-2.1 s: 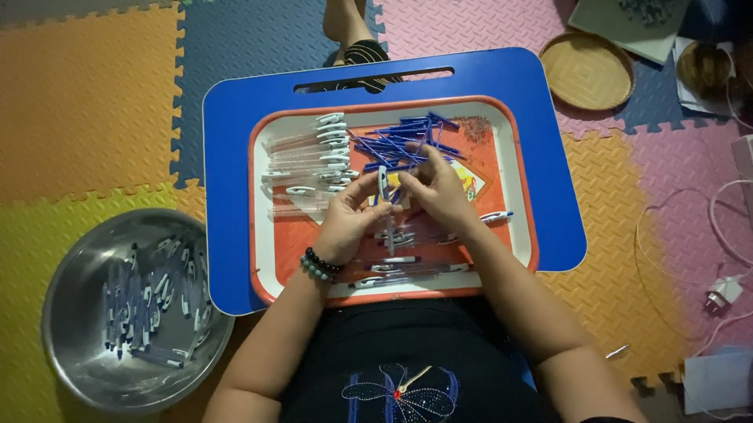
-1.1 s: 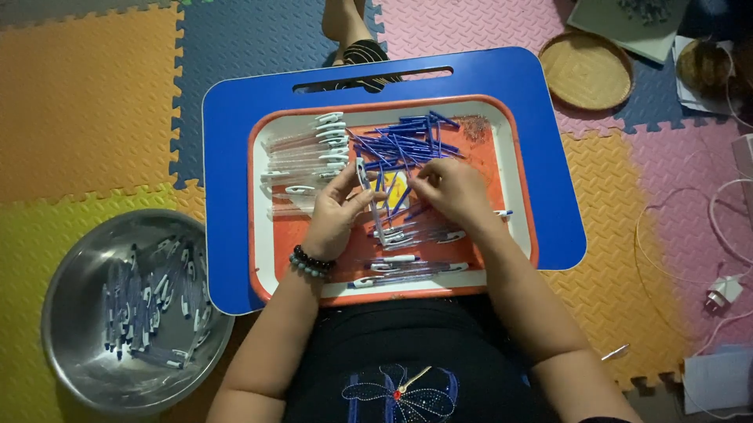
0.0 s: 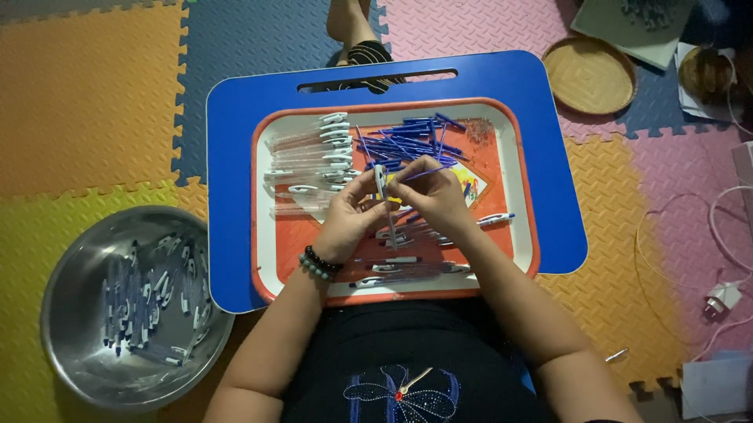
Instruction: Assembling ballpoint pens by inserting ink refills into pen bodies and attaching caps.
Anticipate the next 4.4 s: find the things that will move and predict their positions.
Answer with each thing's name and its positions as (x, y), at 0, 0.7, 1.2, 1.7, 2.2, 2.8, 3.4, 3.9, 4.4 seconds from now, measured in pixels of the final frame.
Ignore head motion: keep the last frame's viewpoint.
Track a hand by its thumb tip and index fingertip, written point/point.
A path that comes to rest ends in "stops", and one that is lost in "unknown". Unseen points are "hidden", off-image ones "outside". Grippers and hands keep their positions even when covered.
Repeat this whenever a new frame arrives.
clear pen barrel with white clip: (386, 206) (385, 206) (385, 204) (393, 219) (397, 231) (389, 231) (374, 225) (377, 235) (375, 232)
thin blue ink refill: (424, 173) (420, 181) (413, 196) (435, 169) (463, 152) hidden hidden hidden hidden
thin blue ink refill: hidden hidden hidden hidden hidden hidden (400, 192) (405, 180) (410, 178)
left hand: (388, 203)/(380, 169) (390, 203)/(377, 168) (387, 198)/(377, 169) (399, 216)/(396, 183) (402, 231)/(410, 195) (392, 216)/(395, 179) (382, 200)/(393, 192) stops
right hand: (389, 188)/(399, 179) (387, 193)/(395, 183) (383, 191)/(388, 192) (402, 168)/(402, 172) (426, 152)/(423, 158) (408, 167)/(416, 138) (403, 173)/(402, 179) (407, 174)/(401, 180) (419, 158)/(415, 164)

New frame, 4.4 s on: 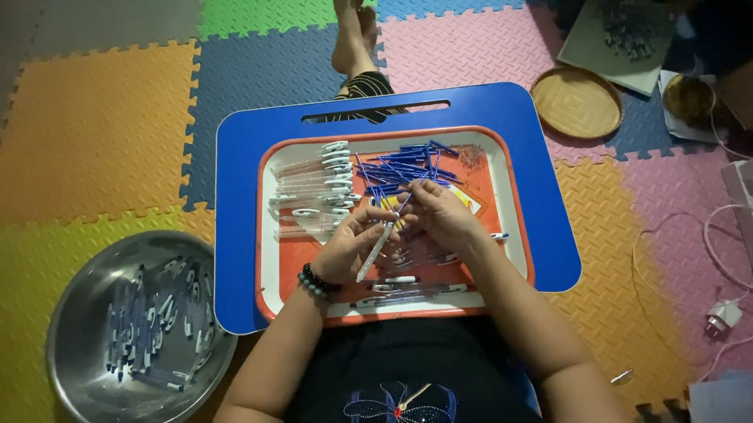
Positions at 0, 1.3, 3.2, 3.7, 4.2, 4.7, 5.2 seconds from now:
clear pen barrel with white clip: (374, 251) (295, 173) hidden hidden hidden hidden hidden
clear pen barrel with white clip: hidden (372, 275) hidden hidden (384, 212) (387, 223) (386, 223)
thin blue ink refill: (407, 200) (508, 126) hidden hidden (449, 188) (417, 192) (423, 196)
left hand: (381, 224)/(391, 215) (274, 167)/(263, 151) (384, 285)/(391, 271) (392, 276)/(396, 265) (386, 209)/(391, 191) (385, 217)/(385, 190) (385, 218)/(383, 192)
right hand: (415, 181)/(412, 187) (507, 121)/(509, 127) unknown

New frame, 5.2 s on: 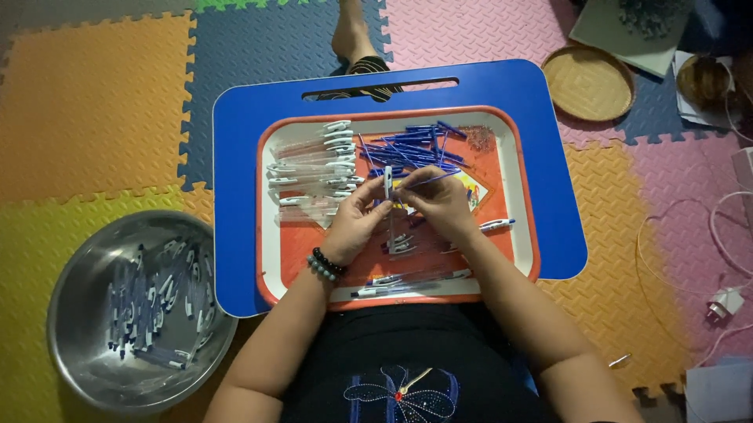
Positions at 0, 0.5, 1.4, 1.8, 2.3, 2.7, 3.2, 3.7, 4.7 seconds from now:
clear pen barrel with white clip: (389, 207) (390, 208) (397, 223) (401, 233) (392, 229) (387, 224) (373, 227) (366, 220) (301, 174)
thin blue ink refill: (428, 180) (427, 185) (451, 168) (493, 150) hidden hidden hidden hidden hidden
thin blue ink refill: hidden hidden hidden hidden hidden hidden (405, 187) (437, 164) (504, 113)
left hand: (389, 202)/(387, 175) (391, 203)/(385, 174) (400, 213)/(404, 189) (402, 226)/(410, 199) (393, 214)/(397, 182) (389, 205)/(393, 191) (380, 204)/(387, 191) (371, 194)/(381, 184) (284, 157)/(268, 149)
right hand: (397, 195)/(404, 183) (393, 195)/(402, 186) (409, 171)/(412, 178) (459, 137)/(457, 143) (409, 180)/(414, 153) (405, 185)/(399, 190) (422, 164)/(403, 171) (448, 150)/(438, 158) (499, 112)/(499, 121)

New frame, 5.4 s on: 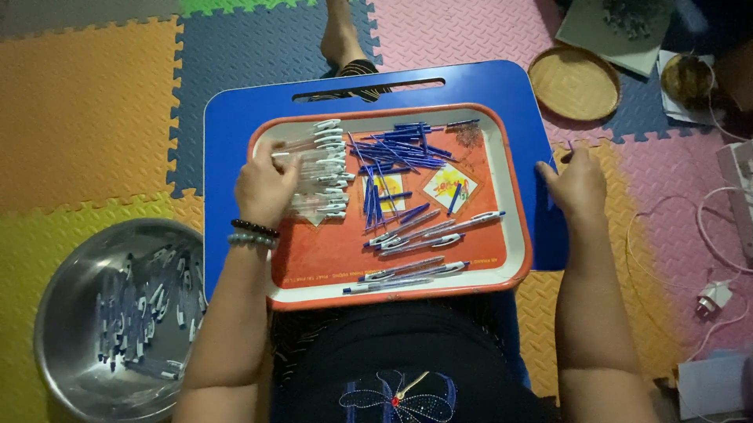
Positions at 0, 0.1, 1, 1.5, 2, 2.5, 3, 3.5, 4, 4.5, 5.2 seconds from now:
clear pen barrel with white clip: hidden hidden hidden (415, 226) (415, 226) (403, 228) (390, 197) (384, 231) (385, 224) stops
thin blue ink refill: (571, 149) (570, 151) (435, 188) hidden hidden hidden hidden hidden hidden hidden hidden
thin blue ink refill: hidden hidden hidden hidden hidden (435, 162) (455, 152) (408, 188) (417, 187) (417, 195) (416, 210)
left hand: (297, 160)/(284, 148) (321, 174)/(315, 163) (394, 218)/(401, 206) (411, 218)/(415, 210) (382, 245)/(377, 235) (373, 256)/(369, 248) (380, 180)/(383, 173) (374, 190)/(374, 186) stops
right hand: (540, 164)/(562, 165) (549, 166)/(561, 169) (467, 205)/(461, 194) (475, 192)/(476, 186) (456, 177)/(459, 161) (441, 146)/(425, 168) (441, 153)/(439, 155) (390, 199)/(395, 192) (389, 205)/(397, 192) (388, 210)/(396, 197) (386, 211)/(389, 210)

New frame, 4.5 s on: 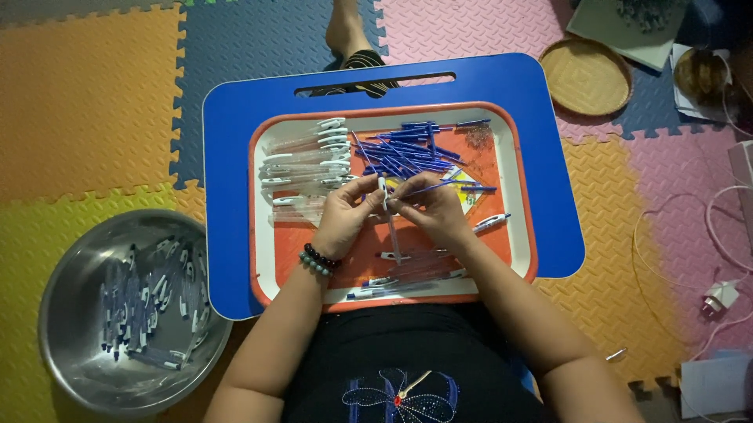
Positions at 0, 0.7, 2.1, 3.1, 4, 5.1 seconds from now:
clear pen barrel with white clip: (389, 221) (391, 218) (388, 242) (384, 236) (366, 225) hidden
thin blue ink refill: (424, 190) (422, 206) (460, 164) hidden hidden hidden
thin blue ink refill: hidden hidden hidden hidden (422, 173) (524, 121)
left hand: (378, 190)/(379, 175) (382, 189)/(380, 177) (394, 210)/(402, 190) (387, 200)/(391, 197) (363, 185)/(368, 180) (386, 235)/(384, 221)
right hand: (393, 206)/(402, 193) (391, 206)/(394, 206) (438, 159)/(432, 166) (404, 187)/(402, 192) (429, 161)/(423, 165) (522, 118)/(511, 126)

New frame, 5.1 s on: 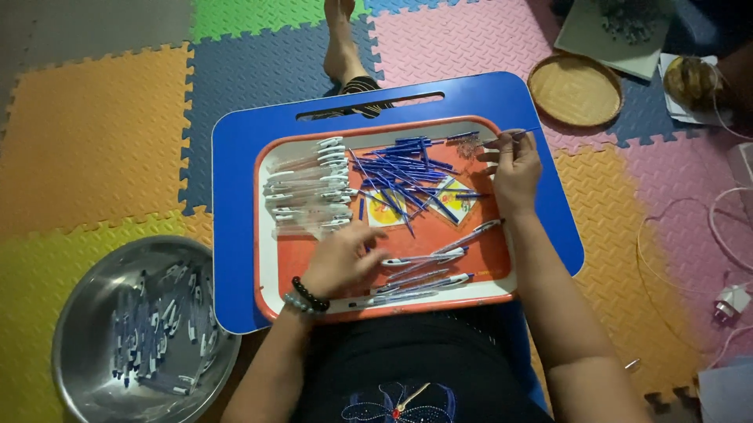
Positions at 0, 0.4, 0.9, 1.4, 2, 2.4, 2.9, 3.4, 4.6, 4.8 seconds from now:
clear pen barrel with white clip: (421, 260) (414, 266) (392, 228) (403, 234) (391, 231) (393, 224) (391, 226) (391, 225) (398, 251) (397, 267)
thin blue ink refill: (512, 134) (521, 137) (502, 142) (513, 149) (523, 147) (451, 178) (428, 198) (425, 203) (450, 186) (494, 175)
left hand: (384, 249)/(382, 236) (388, 262)/(389, 251) (382, 194)/(385, 186) (392, 219)/(386, 183) (387, 212)/(384, 187) (390, 218)/(386, 187) (391, 219)/(389, 192) (392, 218)/(387, 192) (402, 242)/(408, 217) (401, 258)/(413, 225)
right hand: (509, 132)/(500, 139) (521, 136)/(510, 140) (483, 145)/(490, 143) (499, 148)/(502, 150) (509, 143)/(502, 145) (421, 189)/(428, 181) (395, 214)/(404, 201) (393, 214)/(402, 204) (420, 187)/(419, 192) (459, 164)/(458, 169)

